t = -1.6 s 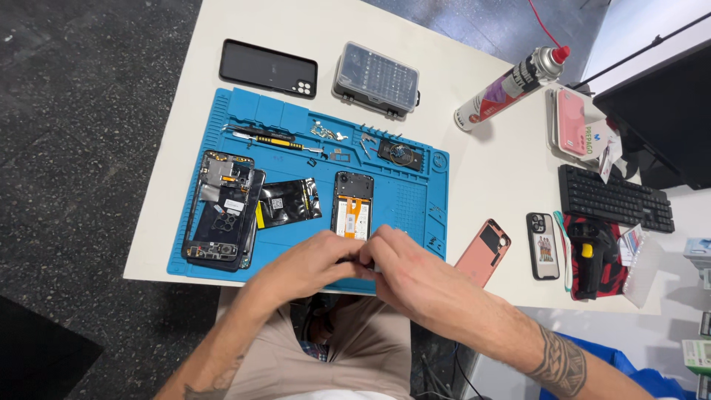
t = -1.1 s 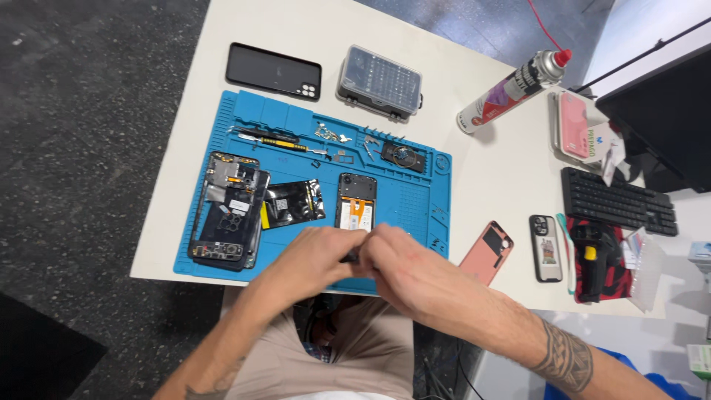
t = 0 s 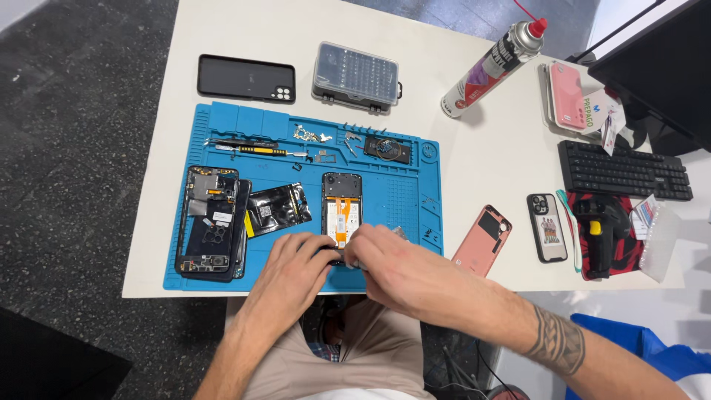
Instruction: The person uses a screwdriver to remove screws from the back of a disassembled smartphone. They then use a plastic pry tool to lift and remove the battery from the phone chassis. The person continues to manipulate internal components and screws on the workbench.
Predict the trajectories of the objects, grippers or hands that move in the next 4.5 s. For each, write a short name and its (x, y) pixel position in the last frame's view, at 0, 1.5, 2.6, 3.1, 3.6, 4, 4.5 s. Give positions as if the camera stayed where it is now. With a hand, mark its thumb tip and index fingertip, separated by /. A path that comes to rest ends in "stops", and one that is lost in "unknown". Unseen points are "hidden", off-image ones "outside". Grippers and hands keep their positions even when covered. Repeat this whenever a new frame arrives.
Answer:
black and silver precision screwdriver: (353, 261) (435, 231) (364, 247) hidden hidden hidden hidden
left hand: (332, 269)/(338, 255) (355, 230)/(358, 222) (326, 263)/(325, 241) (327, 263)/(326, 243) (327, 261)/(327, 243) (339, 245)/(347, 243) (338, 242)/(348, 250)
right hand: (377, 272)/(355, 266) (442, 245)/(446, 227) (361, 246)/(367, 242) (341, 242)/(361, 244) (343, 246)/(340, 241) (350, 250)/(340, 244) (344, 244)/(351, 232)

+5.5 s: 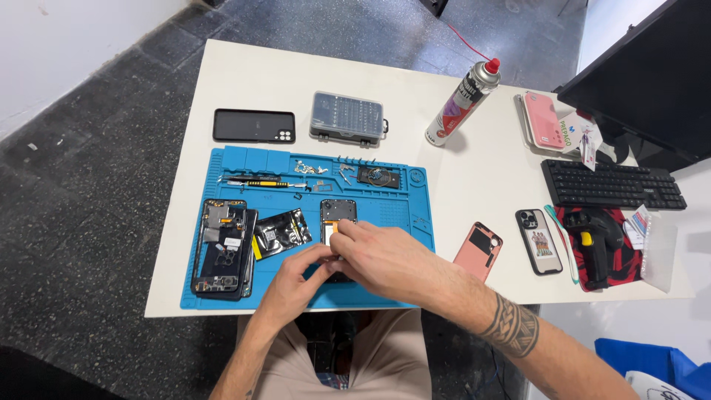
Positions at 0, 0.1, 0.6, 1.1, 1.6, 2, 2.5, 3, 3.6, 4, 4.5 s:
left hand: (336, 263)/(344, 259) (337, 260)/(341, 264) (337, 260)/(342, 261) (333, 257)/(343, 258) (331, 256)/(342, 253) (330, 255)/(341, 251) (329, 255)/(339, 250) (334, 260)/(340, 255) (342, 268)/(337, 258) (339, 264)/(336, 262) (342, 268)/(330, 264)
right hand: (344, 262)/(339, 252) (336, 257)/(346, 256) (335, 252)/(351, 252) (335, 254)/(349, 250) (340, 247)/(345, 250) (343, 254)/(346, 246) (345, 255)/(343, 249) (336, 266)/(338, 254) (347, 263)/(339, 256) (332, 266)/(336, 256) (338, 265)/(340, 251)

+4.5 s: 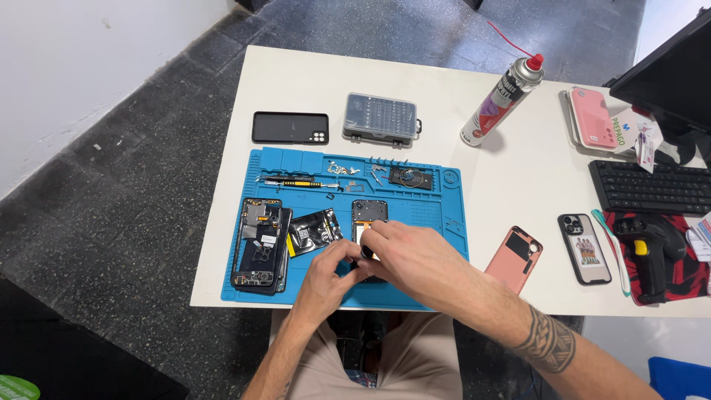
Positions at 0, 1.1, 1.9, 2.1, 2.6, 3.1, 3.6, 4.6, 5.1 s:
black and silver precision screwdriver: (368, 253) hidden hidden (364, 253) (373, 256) (371, 259) (370, 262) (381, 255) (446, 235)
left hand: (375, 269)/(363, 264) (379, 268)/(368, 256) (379, 266)/(367, 255) (378, 266)/(370, 254) (380, 271)/(371, 255) (375, 265)/(372, 261) (363, 263)/(368, 254) (365, 273)/(367, 264) (394, 253)/(393, 253)
right hand: (371, 265)/(372, 252) (374, 263)/(369, 256) (371, 263)/(373, 253) (383, 260)/(372, 257) (369, 267)/(373, 255) (382, 263)/(371, 260) (383, 263)/(368, 255) (391, 259)/(384, 249) (453, 245)/(453, 225)

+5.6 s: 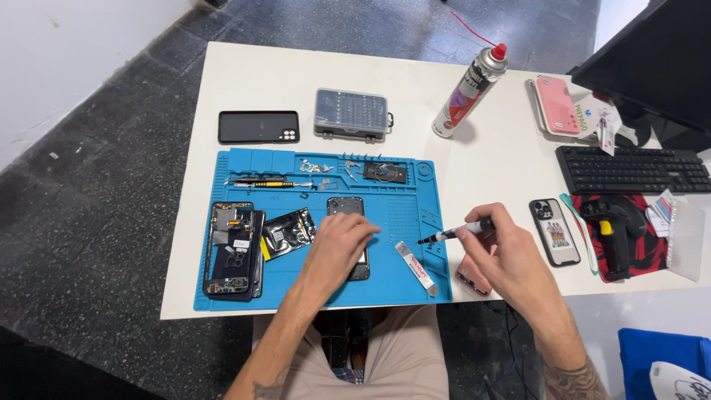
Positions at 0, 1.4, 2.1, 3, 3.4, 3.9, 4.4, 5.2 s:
black and silver precision screwdriver: (457, 231) (340, 265) hidden hidden hidden hidden (334, 262) hidden
left hand: (371, 236)/(378, 234) (321, 271)/(326, 265) (322, 266)/(319, 246) stops
right hand: (460, 237)/(468, 226) (348, 268)/(347, 265) (341, 265)/(335, 258) (333, 265)/(329, 259) (332, 267)/(327, 256) (327, 255)/(342, 254) (333, 266)/(333, 255) (332, 261)/(333, 256)

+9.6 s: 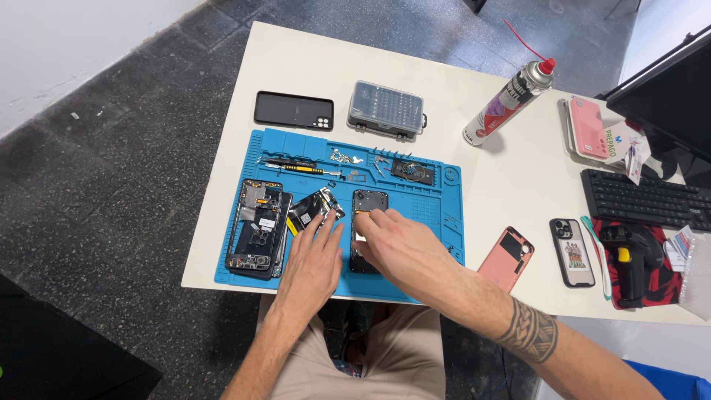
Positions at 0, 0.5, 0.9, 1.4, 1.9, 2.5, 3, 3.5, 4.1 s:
black foil pouch with yellow label: (314, 213) (318, 220) (316, 225) (315, 228) stops
left hand: (339, 251)/(342, 226) (316, 249)/(341, 222) (325, 240)/(339, 216) (330, 236)/(338, 221) (338, 235)/(340, 222) (339, 236)/(341, 223) (339, 235)/(342, 222) (338, 241)/(346, 232) (346, 262)/(352, 256)
right hand: (363, 244)/(367, 237) (367, 254)/(361, 245) (366, 249)/(363, 239) (357, 251)/(365, 238) (368, 257)/(360, 246) stops

